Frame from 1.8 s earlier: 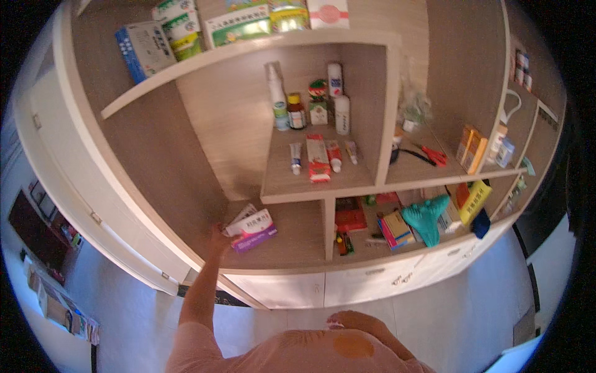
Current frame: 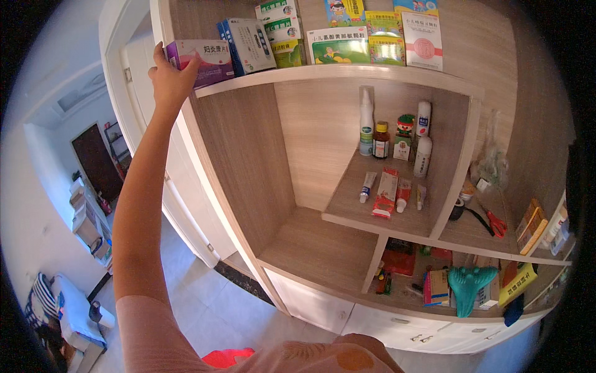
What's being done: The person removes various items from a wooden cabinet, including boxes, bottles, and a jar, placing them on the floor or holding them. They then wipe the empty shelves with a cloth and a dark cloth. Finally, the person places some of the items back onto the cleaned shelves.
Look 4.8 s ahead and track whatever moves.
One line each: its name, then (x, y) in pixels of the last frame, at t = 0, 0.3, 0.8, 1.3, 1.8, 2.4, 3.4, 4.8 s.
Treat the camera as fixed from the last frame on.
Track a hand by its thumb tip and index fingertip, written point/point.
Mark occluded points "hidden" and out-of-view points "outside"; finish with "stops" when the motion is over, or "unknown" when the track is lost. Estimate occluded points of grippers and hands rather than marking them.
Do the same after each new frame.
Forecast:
purple and white medicine boxes: (201, 62) (200, 64) (198, 64) (247, 219) (279, 274) (301, 302) (400, 302) (331, 305)
left hand: (197, 58)/(159, 44) (192, 61)/(157, 51) (185, 65)/(154, 57) (209, 237)/(173, 199) (253, 279)/(238, 236) (269, 294)/(270, 261) (355, 309)/(349, 266) (306, 295)/(306, 275)
right hand: (333, 345)/(331, 337) (337, 347)/(335, 338) (335, 344)/(334, 332) (325, 284)/(343, 236) (309, 292)/(333, 246) (313, 336)/(348, 289) (422, 334)/(447, 284) (357, 305)/(368, 286)

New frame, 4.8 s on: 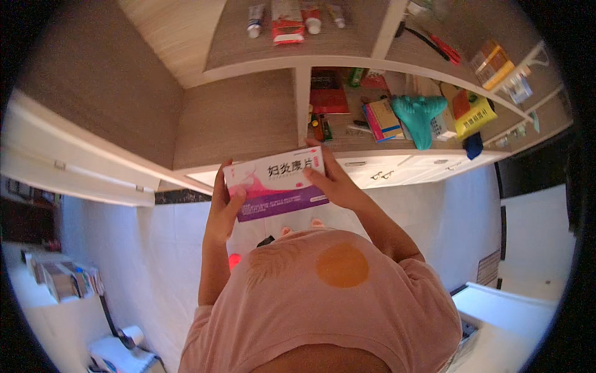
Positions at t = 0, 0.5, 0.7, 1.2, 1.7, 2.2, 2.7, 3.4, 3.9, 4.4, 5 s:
purple and white medicine boxes: (277, 183) (263, 191) (261, 193) (319, 191) (353, 208) (385, 193) (384, 198) (226, 178) (192, 126) (193, 119) (254, 101)
left hand: (242, 186)/(229, 161) (242, 196)/(227, 175) (237, 196)/(224, 173) (236, 180)/(241, 171) (331, 207)/(323, 191) (368, 194)/(356, 181) (369, 200)/(356, 189) (219, 193)/(215, 189) (183, 134)/(177, 135) (182, 118)/(195, 124) (250, 100)/(254, 102)
right hand: (306, 170)/(308, 142) (287, 183)/(297, 155) (281, 187)/(287, 168) (343, 193)/(338, 185) (372, 204)/(373, 188) (398, 188)/(395, 172) (412, 182)/(401, 178) (368, 193)/(363, 196) (338, 188)/(334, 191) (333, 198)/(331, 193) (332, 220)/(330, 213)

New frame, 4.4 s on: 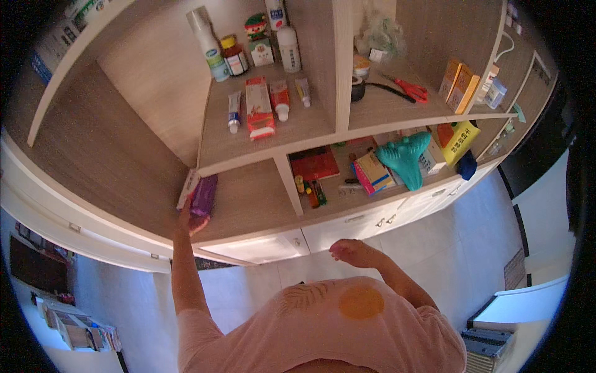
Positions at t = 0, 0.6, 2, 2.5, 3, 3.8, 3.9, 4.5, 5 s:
purple and white medicine boxes: (197, 196) (249, 177) (262, 174) (271, 182) stops
orange medicine boxes: (459, 87) (459, 87) (459, 87) (459, 87) (457, 90) (439, 209) (417, 216) (345, 168) (355, 163)
left hand: (188, 195)/(200, 200) (247, 175)/(251, 175) (256, 171)/(262, 174) (239, 218)/(241, 214) (301, 249)/(299, 245) (339, 245)/(340, 239) (343, 246)/(344, 239) (332, 273)/(332, 266) (336, 264)/(336, 258)
right hand: (334, 256)/(332, 251) (336, 276)/(335, 270) (340, 284)/(338, 277) (438, 197)/(435, 188) (474, 82)/(445, 62) (457, 205)/(446, 191) (433, 214)/(422, 200) (341, 171)/(348, 143) (364, 121)/(350, 87)

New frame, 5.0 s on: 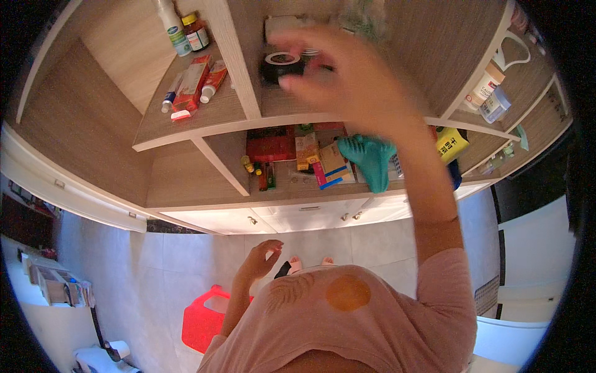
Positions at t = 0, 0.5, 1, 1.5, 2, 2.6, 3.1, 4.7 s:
round black device with strap: (282, 67) (316, 14) (314, 30) (367, 197) (316, 227) (296, 194) (286, 173) (289, 172)
round metal tin with orange label: (320, 45) (320, 45) (315, 49) (330, 213) (293, 234) (259, 240) (248, 243) (295, 212)
left hand: (279, 251)/(280, 245) (278, 256)/(280, 248) (283, 257)/(284, 248) (287, 238)/(302, 225) (278, 231)/(299, 218) (238, 237)/(261, 229) (225, 240)/(247, 232) (200, 215)/(245, 198)
right hand: (289, 105)/(284, 65) (304, 35)/(310, 7) (310, 43)/(315, 16) (356, 231)/(357, 152) (310, 248)/(308, 207) (289, 199)/(296, 181) (281, 184)/(290, 163) (311, 246)/(291, 176)

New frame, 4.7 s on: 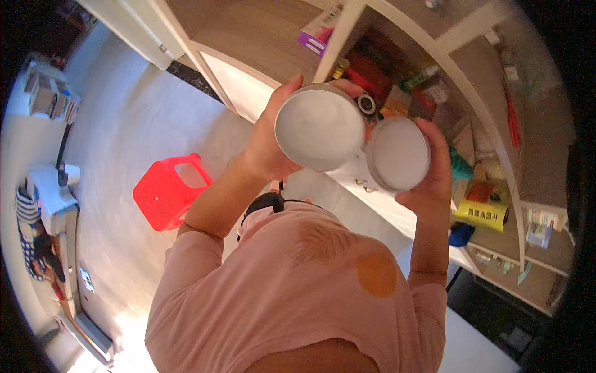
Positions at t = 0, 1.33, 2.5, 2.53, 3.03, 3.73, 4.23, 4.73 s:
round metal tin with orange label: (396, 154) (372, 155) (342, 172) (344, 173) (341, 171) (374, 71) (378, 69) (378, 69)
thin wooden stick: hidden hidden hidden hidden hidden hidden (497, 188) (404, 258)
left hand: (288, 71)/(356, 96) (367, 149)/(373, 126) (342, 171)/(345, 148) (344, 177)/(347, 150) (340, 180)/(341, 148) (303, 162)/(306, 148) (313, 161)/(319, 159) (340, 183)/(341, 182)
right hand: (385, 200)/(413, 118) (368, 162)/(375, 136) (352, 158)/(337, 157) (354, 155)/(332, 160) (357, 165)/(335, 161) (368, 71)/(376, 66) (502, 197)/(488, 175) (404, 267)/(396, 263)

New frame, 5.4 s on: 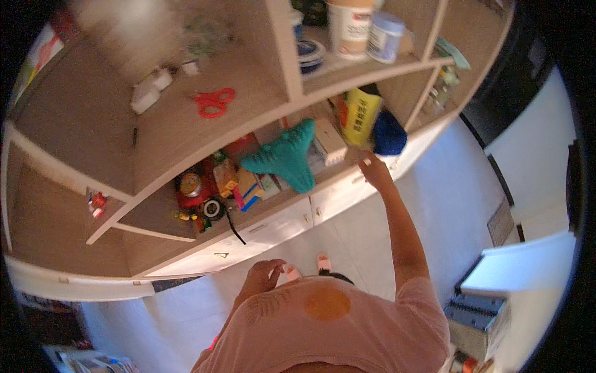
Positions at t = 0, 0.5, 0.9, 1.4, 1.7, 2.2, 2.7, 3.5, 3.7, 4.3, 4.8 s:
red scissors: (213, 102) (208, 105) (203, 98) (329, 199) (324, 171) (311, 172) stops
clear plastic bag with small items: (207, 42) (207, 42) (207, 42) (207, 42) (207, 42) (207, 42) (187, 28) (210, 270) (200, 283) (158, 258) (158, 235)
white plastic case: (151, 90) (151, 90) (151, 90) (151, 90) (151, 90) (151, 90) (151, 90) (151, 90) (152, 90) (159, 78) (178, 86)
left hand: (279, 267)/(282, 262) (265, 268)/(268, 262) (252, 276)/(254, 270) (262, 269)/(265, 265) (274, 269)/(277, 264) (260, 273)/(263, 267) (238, 289)/(241, 284) (202, 277)/(189, 262) (194, 288)/(183, 281) (148, 263)/(148, 255) (155, 235)/(148, 234)
right hand: (360, 160)/(363, 157) (223, 111)/(219, 102) (208, 106)/(203, 84) (330, 209)/(329, 198) (322, 174)/(328, 168) (181, 88)/(180, 64) (187, 14)/(194, 8) (141, 121)/(132, 89) (159, 99)/(148, 66) (167, 87)/(157, 60) (202, 132)/(192, 86)

